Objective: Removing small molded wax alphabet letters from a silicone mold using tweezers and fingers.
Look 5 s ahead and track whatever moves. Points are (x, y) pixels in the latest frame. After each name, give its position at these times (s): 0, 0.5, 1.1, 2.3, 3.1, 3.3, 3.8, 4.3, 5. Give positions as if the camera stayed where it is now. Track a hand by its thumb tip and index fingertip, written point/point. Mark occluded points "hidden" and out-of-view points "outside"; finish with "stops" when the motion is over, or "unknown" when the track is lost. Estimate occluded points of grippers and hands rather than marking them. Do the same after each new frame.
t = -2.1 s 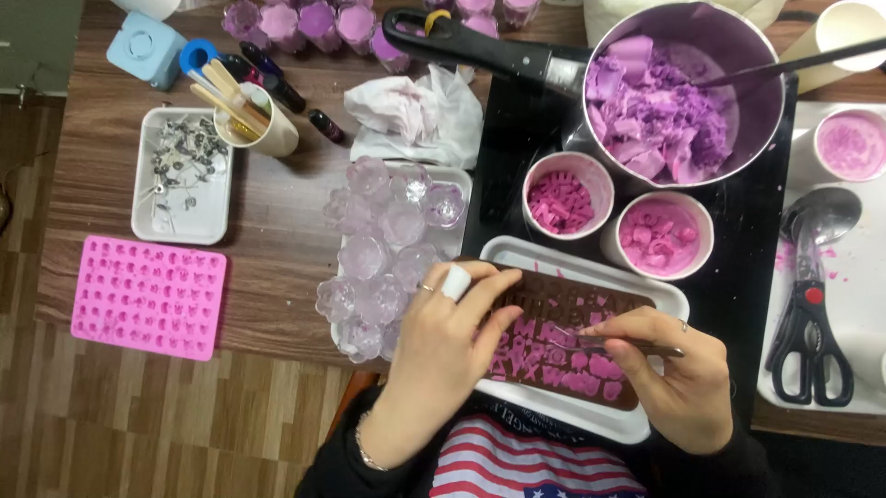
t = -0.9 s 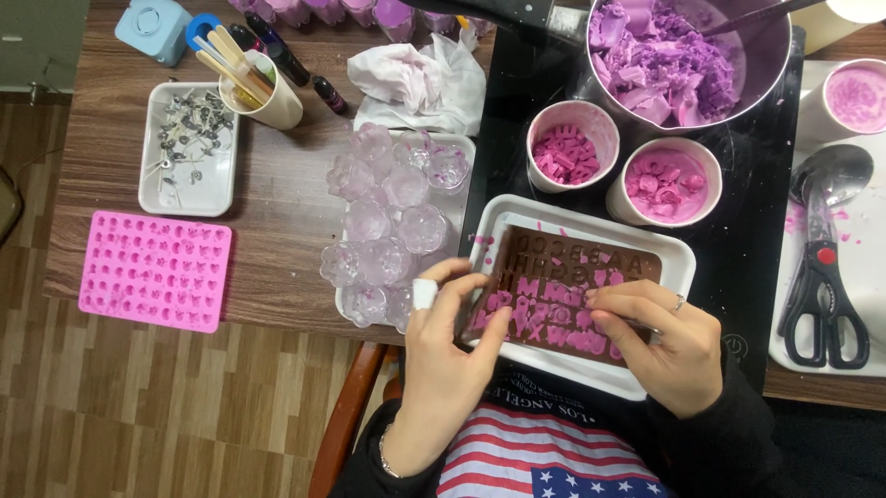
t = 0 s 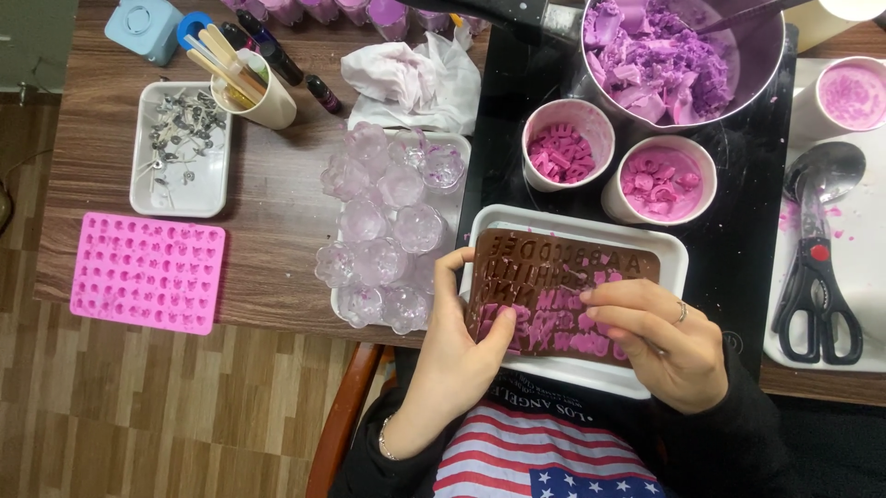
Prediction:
brown silicone alphabet mold: (561, 299) (557, 302) (557, 302) (556, 293) (545, 289) (546, 289) (557, 286) stops
metal tweezers: hidden (596, 284) (592, 283) (611, 286) (611, 287) (638, 299) (646, 284) (630, 247) (612, 232)
pink wax letter M: hidden hidden hidden hidden (587, 327) (578, 320) (564, 300) (543, 285) (557, 279)
left hand: (509, 311)/(478, 253) (540, 317)/(500, 256) (538, 315)/(494, 253) (512, 293)/(472, 238) (580, 348)/(580, 309) (573, 340)/(571, 302) (563, 325)/(557, 283) (545, 308)/(535, 267) (554, 300)/(549, 260)
right hand: (602, 329)/(595, 314) (583, 325)/(567, 297) (572, 325)/(561, 295) (606, 329)/(608, 315) (595, 331)/(607, 316) (615, 312)/(640, 288) (627, 295)/(625, 274) (617, 255)/(621, 242) (615, 269)/(608, 246)

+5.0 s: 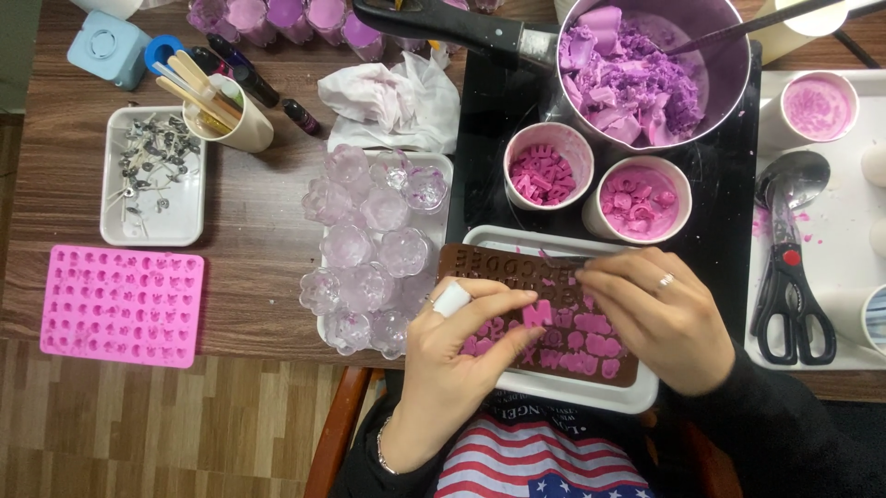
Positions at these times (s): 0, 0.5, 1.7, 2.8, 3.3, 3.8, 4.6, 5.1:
brown silicone alphabet mold: (539, 314) (539, 314) (539, 314) (543, 325) (557, 334) (561, 343) (553, 349) (544, 328)
pink wax letter M: (537, 314) (562, 298) hidden hidden hidden hidden hidden hidden
left hand: (535, 335)/(529, 296) (557, 314)/(556, 277) (520, 294)/(504, 251) (465, 317)/(434, 273) (494, 339)/(485, 303) (500, 376)/(483, 348) (497, 391)/(486, 381) (464, 334)/(448, 307)
right hand: (593, 296)/(585, 276) (587, 311)/(575, 301) (562, 164)/(569, 154) (605, 317)/(602, 295) (604, 311)/(606, 285) (606, 301)/(613, 284) (580, 309)/(570, 273) (622, 312)/(622, 295)

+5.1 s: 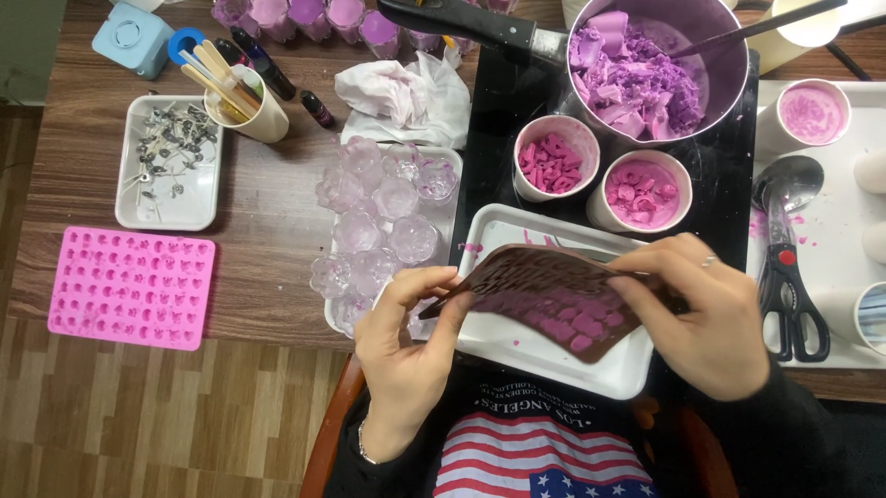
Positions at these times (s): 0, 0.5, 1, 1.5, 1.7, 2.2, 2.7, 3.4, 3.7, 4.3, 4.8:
brown silicone alphabet mold: (543, 293) (550, 259) (577, 271) (564, 255) (563, 253) (556, 271) (552, 304) (547, 303) (539, 298) (535, 294) (533, 294)
left hand: (466, 297)/(451, 268) (492, 309)/(488, 285) (489, 300)/(481, 283) (496, 301)/(484, 290) (495, 300)/(485, 284) (461, 281)/(429, 255) (464, 274)/(459, 264) (571, 322)/(567, 293) (592, 318)/(585, 286) (583, 314)/(578, 284) (583, 316)/(577, 285)
right hand: (618, 283)/(618, 266) (605, 285)/(612, 255) (673, 296)/(677, 265) (646, 296)/(656, 276) (636, 294)/(644, 273) (664, 284)/(652, 272) (646, 289)/(631, 273) (632, 293)/(627, 272) (623, 294)/(617, 273) (611, 299)/(602, 283) (611, 299)/(602, 283)

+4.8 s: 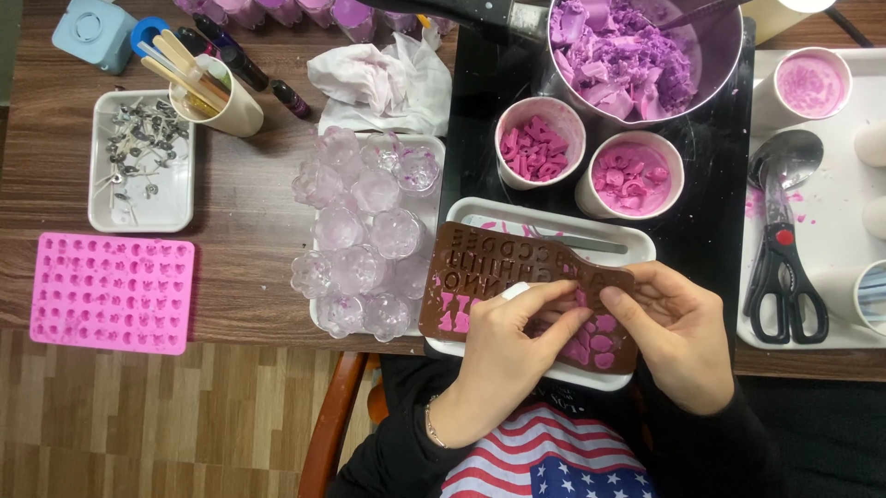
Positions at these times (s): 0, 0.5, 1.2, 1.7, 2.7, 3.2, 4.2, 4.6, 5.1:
metal tweezers: (579, 242) (579, 242) (579, 242) (579, 242) (579, 242) (593, 254) (661, 284) (669, 285) (651, 309)
small rounded pink wax letter: hidden hidden (567, 295) (556, 290) (555, 287) (554, 289) (540, 287) (550, 289) (554, 286)
left hand: (582, 316)/(576, 284) (581, 316)/(574, 282) (568, 313)/(567, 282) (552, 304)/(555, 262) (555, 298)/(556, 270) (554, 300)/(557, 274) (535, 299)/(539, 275) (540, 302)/(539, 283) (541, 304)/(540, 285)
right hand: (612, 296)/(602, 279) (604, 295)/(596, 277) (606, 292)/(598, 277) (626, 290)/(624, 261) (635, 271)/(601, 242) (614, 284)/(618, 252) (681, 276)/(682, 258) (651, 286)/(658, 262) (636, 304)/(640, 286)

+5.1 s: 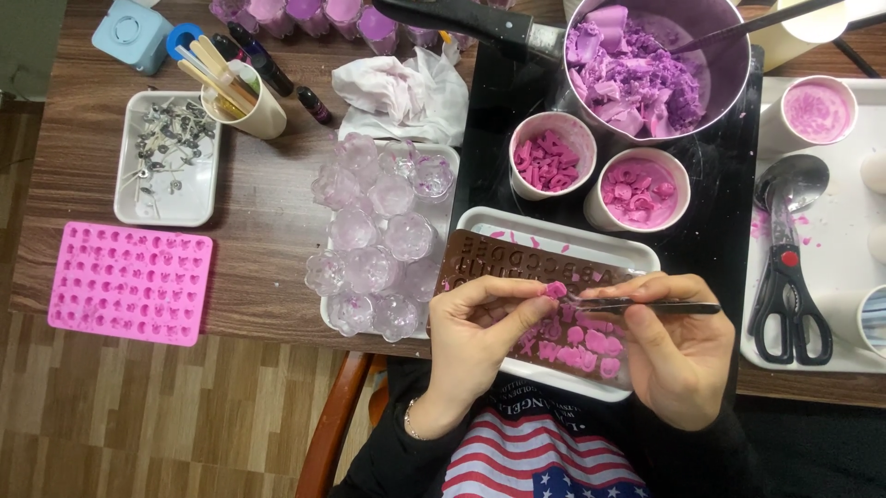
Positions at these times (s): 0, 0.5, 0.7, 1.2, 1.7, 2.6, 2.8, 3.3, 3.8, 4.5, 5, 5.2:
metal tweezers: (645, 306) (645, 306) (644, 306) (646, 311) (643, 315) (643, 312) (642, 311) (642, 313) (647, 317) (640, 300) (622, 297) (638, 297)
right hand: (634, 310)/(639, 292) (635, 308)/(639, 291) (634, 308)/(637, 291) (634, 311)/(637, 294) (625, 315)/(634, 301) (629, 312)/(636, 305) (628, 311)/(638, 296) (631, 313)/(637, 304) (626, 315)/(635, 301) (639, 303)/(639, 291) (629, 296)/(623, 282) (642, 298)/(641, 279)

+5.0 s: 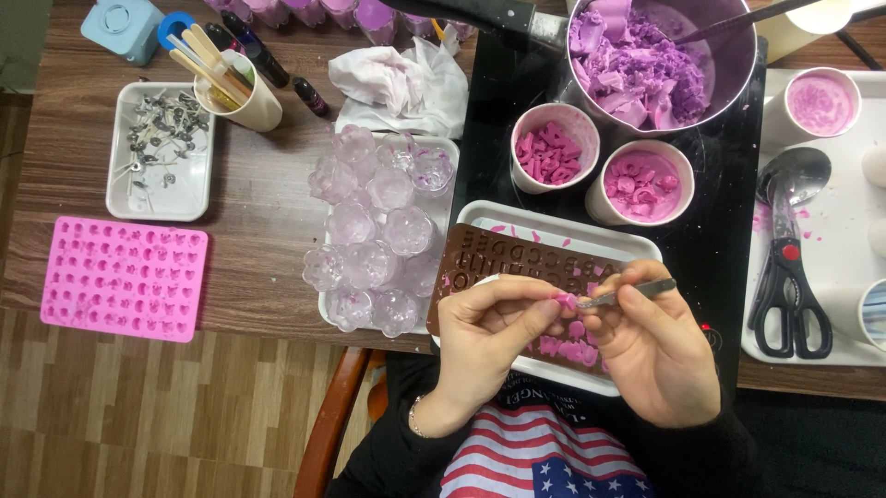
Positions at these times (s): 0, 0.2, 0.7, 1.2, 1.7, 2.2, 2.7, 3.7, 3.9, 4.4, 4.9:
metal tweezers: (627, 295) (645, 294) (641, 296) (638, 295) (630, 295) (635, 295) (625, 289) (636, 295) (639, 294) (648, 291) (660, 272)
small rounded pink wax letter: (566, 300) (558, 297) (557, 294) (559, 298) (562, 305) (562, 302) (555, 297) (560, 303) (567, 304) (574, 304) (536, 150)
left hand: (547, 308)/(553, 290) (539, 300)/(547, 287) (550, 306)/(525, 264) (548, 312)/(549, 285) (553, 317)/(555, 290) (549, 315)/(552, 287) (546, 311)/(551, 281) (560, 318)/(548, 299) (564, 331)/(553, 265) (565, 323)/(567, 286) (540, 157)/(536, 131)
right hand: (633, 293)/(627, 278) (647, 295)/(647, 275) (638, 298)/(636, 277) (635, 297)/(634, 275) (632, 293)/(624, 279) (635, 297)/(632, 276) (632, 286)/(624, 270) (640, 294)/(636, 277) (645, 292)/(640, 273) (651, 289)/(643, 268) (659, 273)/(654, 251)

